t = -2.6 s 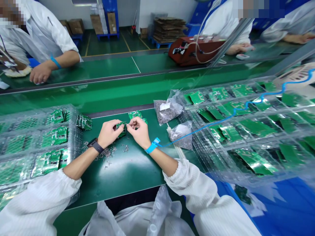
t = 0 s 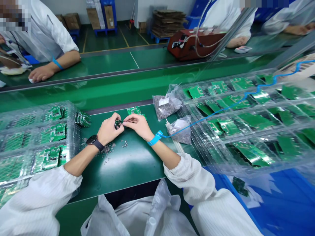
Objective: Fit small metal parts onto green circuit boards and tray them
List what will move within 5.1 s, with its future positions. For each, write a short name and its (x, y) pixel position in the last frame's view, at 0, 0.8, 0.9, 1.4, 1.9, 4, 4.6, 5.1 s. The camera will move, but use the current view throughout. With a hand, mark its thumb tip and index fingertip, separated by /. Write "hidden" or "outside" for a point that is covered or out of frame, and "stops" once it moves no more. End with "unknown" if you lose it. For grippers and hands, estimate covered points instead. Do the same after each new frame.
small green circuit board: (118, 123) (119, 125) (119, 125) (120, 125) (118, 124) (133, 114) (134, 114) (145, 117)
right hand: (122, 123)/(124, 121) (123, 122)/(125, 120) (123, 122)/(126, 120) (123, 121)/(124, 121) (122, 121)/(122, 122) (138, 112)/(139, 119) (143, 110)/(137, 115) (126, 115)/(119, 122)

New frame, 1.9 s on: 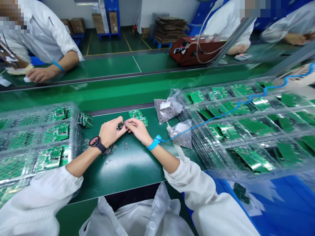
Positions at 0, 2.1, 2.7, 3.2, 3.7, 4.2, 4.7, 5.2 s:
small green circuit board: (120, 126) (135, 117) (136, 116) (147, 120) stops
small green circuit board: hidden hidden hidden hidden hidden hidden (81, 129) (92, 134)
stack of green circuit boards: (85, 120) (85, 120) (85, 120) (86, 121) (88, 122) (92, 119) (91, 123) (91, 123)
right hand: (124, 123)/(124, 124) (140, 114)/(140, 121) (145, 113)/(138, 117) (128, 117)/(121, 124) (116, 130)/(115, 128) (117, 127)/(118, 128) (119, 125)/(119, 126) (124, 124)/(119, 122)

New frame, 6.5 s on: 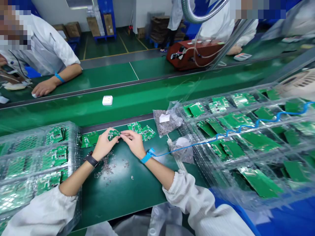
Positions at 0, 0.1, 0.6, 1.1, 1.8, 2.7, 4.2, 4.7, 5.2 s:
small green circuit board: (114, 134) (115, 136) (116, 136) (119, 140) (113, 135) (118, 141) (117, 139) stops
left hand: (120, 136)/(118, 134) (120, 136)/(119, 133) (120, 136)/(123, 131) (124, 140)/(126, 131) (119, 135)/(120, 132) (122, 141)/(124, 139) (125, 144)/(124, 140) (126, 143)/(123, 137) (125, 143)/(122, 133)
right hand: (122, 134)/(120, 132) (122, 134)/(120, 133) (122, 134)/(124, 133) (125, 134)/(126, 135) (119, 160)/(125, 158) (126, 165)/(123, 166) (123, 146)/(126, 144) (124, 145)/(125, 142) (125, 143)/(127, 142)

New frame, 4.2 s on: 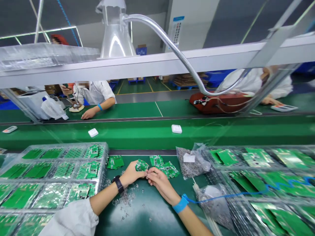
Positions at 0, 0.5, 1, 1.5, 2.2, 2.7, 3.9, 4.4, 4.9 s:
small green circuit board: (142, 166) (142, 165) (141, 164) (141, 163) (140, 162) (141, 161) (143, 170) stops
left hand: (149, 174)/(147, 168) (150, 172)/(147, 166) (149, 171)/(147, 162) (149, 169)/(147, 162) (149, 169)/(145, 163) (150, 168)/(146, 163) (149, 173)/(148, 172) stops
right hand: (147, 174)/(148, 174) (148, 174)/(149, 172) (150, 173)/(150, 172) (148, 174)/(148, 171) (147, 174)/(148, 172) (149, 172)/(149, 171) (149, 172)/(151, 168) stops

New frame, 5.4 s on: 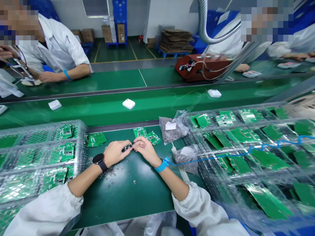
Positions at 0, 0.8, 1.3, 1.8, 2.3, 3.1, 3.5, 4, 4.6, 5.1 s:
small green circuit board: (127, 147) (128, 149) (127, 148) (127, 149) (126, 149) (127, 147) (126, 144) (140, 140) (148, 141) (148, 141)
left hand: (131, 148)/(131, 148) (130, 149)/(129, 150) (131, 149)/(130, 149) (131, 148)/(129, 149) (131, 148)/(128, 150) (131, 145)/(133, 145) (132, 143)/(133, 140) (124, 137)/(124, 127) (108, 140)/(110, 129) (110, 133)/(114, 124)
right hand: (132, 146)/(134, 142) (132, 147)/(134, 145) (133, 147)/(135, 145) (132, 147)/(135, 145) (132, 147)/(135, 145) (133, 144)/(135, 144) (129, 149)/(131, 146) (142, 139)/(146, 143) (127, 163)/(125, 163) (127, 154)/(127, 155)

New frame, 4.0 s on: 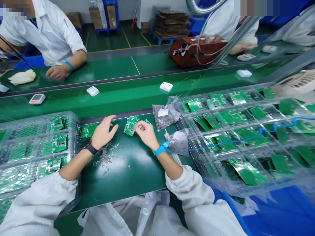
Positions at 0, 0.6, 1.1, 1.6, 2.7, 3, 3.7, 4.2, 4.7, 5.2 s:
small green circuit board: (131, 126) (139, 126) stops
small green circuit board: hidden hidden hidden (117, 128) (120, 133) stops
left hand: (117, 126)/(116, 117) (102, 131)/(103, 120) (103, 123)/(107, 115) (122, 128)/(118, 122) (125, 134)/(124, 131) (125, 134)/(124, 133) (125, 135)/(124, 135) stops
right hand: (134, 127)/(139, 130) (121, 150)/(119, 151) (121, 142)/(121, 143) (122, 136)/(124, 135) (125, 132)/(126, 132) (125, 133)/(125, 133) stops

